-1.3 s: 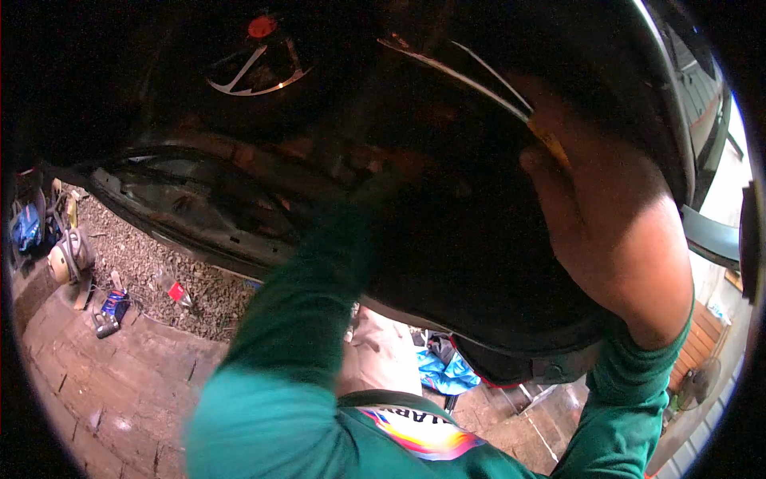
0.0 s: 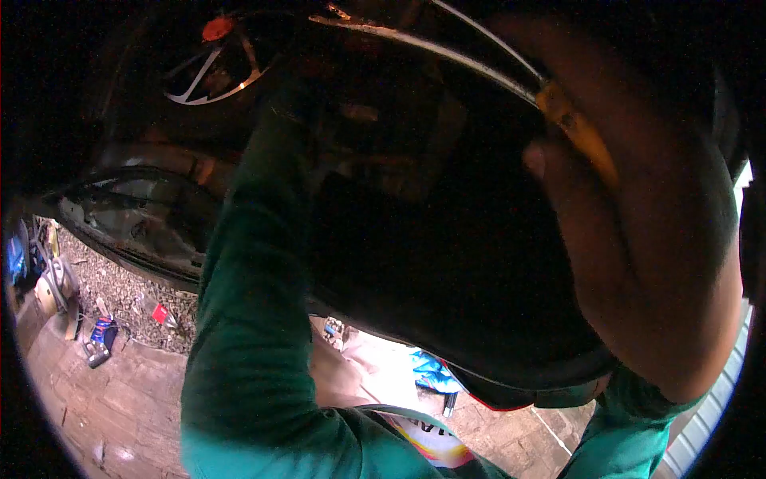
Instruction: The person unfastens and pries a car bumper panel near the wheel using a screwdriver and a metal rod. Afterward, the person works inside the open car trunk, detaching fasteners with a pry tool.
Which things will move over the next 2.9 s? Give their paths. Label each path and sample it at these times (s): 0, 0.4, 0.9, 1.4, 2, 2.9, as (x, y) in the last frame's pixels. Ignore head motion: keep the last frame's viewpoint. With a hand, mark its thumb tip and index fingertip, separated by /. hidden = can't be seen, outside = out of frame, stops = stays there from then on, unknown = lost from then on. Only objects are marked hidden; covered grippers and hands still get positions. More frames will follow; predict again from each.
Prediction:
yellow-handled pry tool and metal rod: (509, 81) (478, 76) (496, 82) (489, 92) (496, 79) (459, 94)
small black fastener clips: hidden hidden (230, 290) (197, 318) (249, 258) (295, 308)
left hand: (339, 59)/(339, 52) (365, 126)/(376, 119) (204, 266)/(288, 216) (154, 311)/(246, 225) (249, 244)/(266, 213) (327, 322)/(345, 258)
right hand: (565, 135)/(509, 44) (572, 167)/(532, 59) (588, 171)/(551, 38) (596, 180)/(546, 58) (583, 163)/(548, 34) (589, 210)/(531, 40)

